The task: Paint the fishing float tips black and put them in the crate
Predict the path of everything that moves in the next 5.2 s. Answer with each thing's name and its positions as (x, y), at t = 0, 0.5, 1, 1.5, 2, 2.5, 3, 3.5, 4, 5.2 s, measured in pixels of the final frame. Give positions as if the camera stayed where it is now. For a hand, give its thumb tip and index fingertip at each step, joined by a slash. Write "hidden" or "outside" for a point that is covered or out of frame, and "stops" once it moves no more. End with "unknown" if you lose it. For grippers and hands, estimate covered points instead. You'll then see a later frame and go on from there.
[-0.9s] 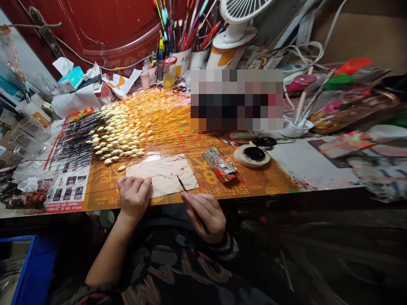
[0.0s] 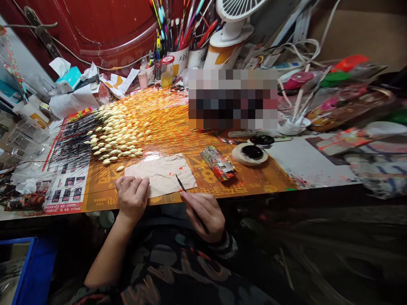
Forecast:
thin black paintbrush: (191, 204) (192, 206) (189, 207) (192, 208) (194, 207) (187, 205) (187, 206) (181, 205) (178, 208) (171, 207)
left hand: (148, 184)/(151, 179) (142, 186)/(144, 179) (132, 189)/(135, 182) (134, 188)/(136, 183) (163, 180)/(165, 175) (162, 180)/(166, 174) (162, 180)/(165, 175) (162, 181)/(164, 176) (153, 183)/(156, 177) (151, 183)/(152, 178)
right hand: (188, 205)/(185, 195) (188, 206)/(185, 198) (185, 207)/(183, 199) (187, 208)/(185, 200) (189, 207)/(187, 199) (184, 205)/(181, 196) (183, 207)/(180, 196) (180, 207)/(175, 196) (176, 208)/(172, 200) (170, 208)/(164, 200)

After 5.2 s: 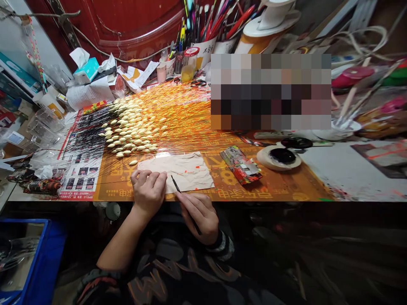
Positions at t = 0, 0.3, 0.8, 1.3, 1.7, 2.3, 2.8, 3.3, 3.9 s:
thin black paintbrush: (186, 204) (182, 207) (181, 206) (176, 206) (176, 207) (171, 206) (168, 206) (167, 206) (163, 207)
left hand: (165, 178)/(166, 173) (161, 180)/(163, 174) (159, 180)/(161, 174) (157, 181)/(159, 175) (155, 181)/(157, 174) (152, 182)/(154, 176) (149, 182)/(151, 176) (148, 183)/(149, 177) (144, 184)/(147, 177)
right hand: (183, 205)/(180, 196) (179, 206)/(176, 198) (179, 206)/(174, 197) (175, 207)/(170, 198) (175, 207)/(168, 198) (171, 207)/(164, 197) (168, 208)/(160, 199) (167, 207)/(159, 199) (163, 207)/(155, 199)

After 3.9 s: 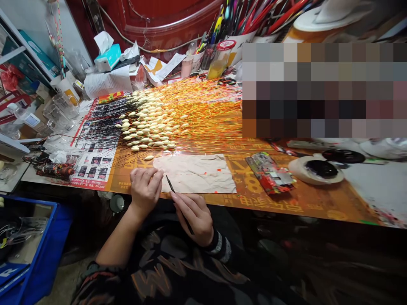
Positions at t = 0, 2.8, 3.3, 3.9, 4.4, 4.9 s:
thin black paintbrush: (180, 204) hidden hidden (168, 215) (90, 176) (85, 170)
left hand: (160, 178)/(164, 172) outside (41, 191)/(34, 188) (51, 170)/(49, 172) (78, 181)/(74, 171) (75, 176)/(77, 172)

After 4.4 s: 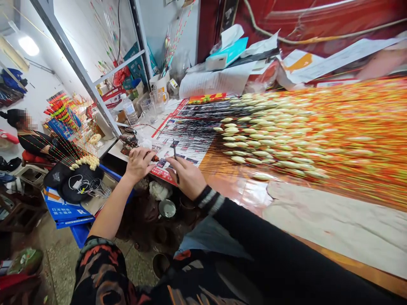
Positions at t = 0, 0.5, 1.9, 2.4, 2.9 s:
thin black paintbrush: (176, 163) (164, 156) hidden outside hidden
right hand: (168, 169)/(165, 160) (157, 162)/(156, 159) outside outside outside

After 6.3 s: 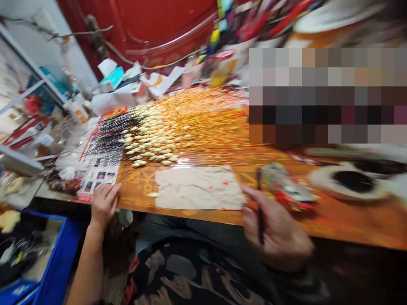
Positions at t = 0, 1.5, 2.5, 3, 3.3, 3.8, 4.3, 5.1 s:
thin black paintbrush: (260, 206) outside outside outside (342, 237) (330, 234) (332, 235) (310, 230)
cream-bodied fishing float: (153, 195) (161, 182) stops
left hand: (118, 194)/(123, 184) (221, 184)/(230, 176) (223, 184)/(233, 178) stops
right hand: (246, 207)/(251, 189) outside outside outside/(387, 220) (319, 227)/(331, 215) (306, 224)/(320, 212) (307, 224)/(323, 214) (290, 222)/(306, 213)

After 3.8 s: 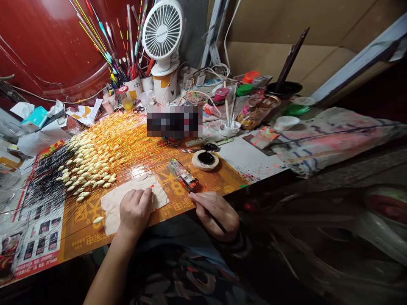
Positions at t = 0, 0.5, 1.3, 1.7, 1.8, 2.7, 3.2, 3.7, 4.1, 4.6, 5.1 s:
thin black paintbrush: (204, 208) (204, 208) (196, 210) (191, 213) (190, 213) (184, 217) (183, 219) (179, 219) (178, 223) (175, 221) (175, 227)
left hand: (150, 195)/(153, 190) (150, 195)/(152, 190) (150, 195)/(152, 190) (151, 195)/(152, 190) (151, 195)/(152, 191) (152, 196)/(153, 193) (152, 196)/(152, 193) (152, 196)/(153, 193) (152, 197)/(153, 193) (152, 197)/(152, 194) (136, 207)/(137, 201)
right hand: (197, 204)/(193, 196) (197, 204)/(193, 197) (190, 208)/(186, 201) (187, 213)/(182, 205) (186, 212)/(181, 205) (181, 216)/(175, 209) (180, 218)/(173, 211) (177, 220)/(169, 212) (176, 222)/(168, 215) (174, 222)/(165, 214) (173, 226)/(165, 219)

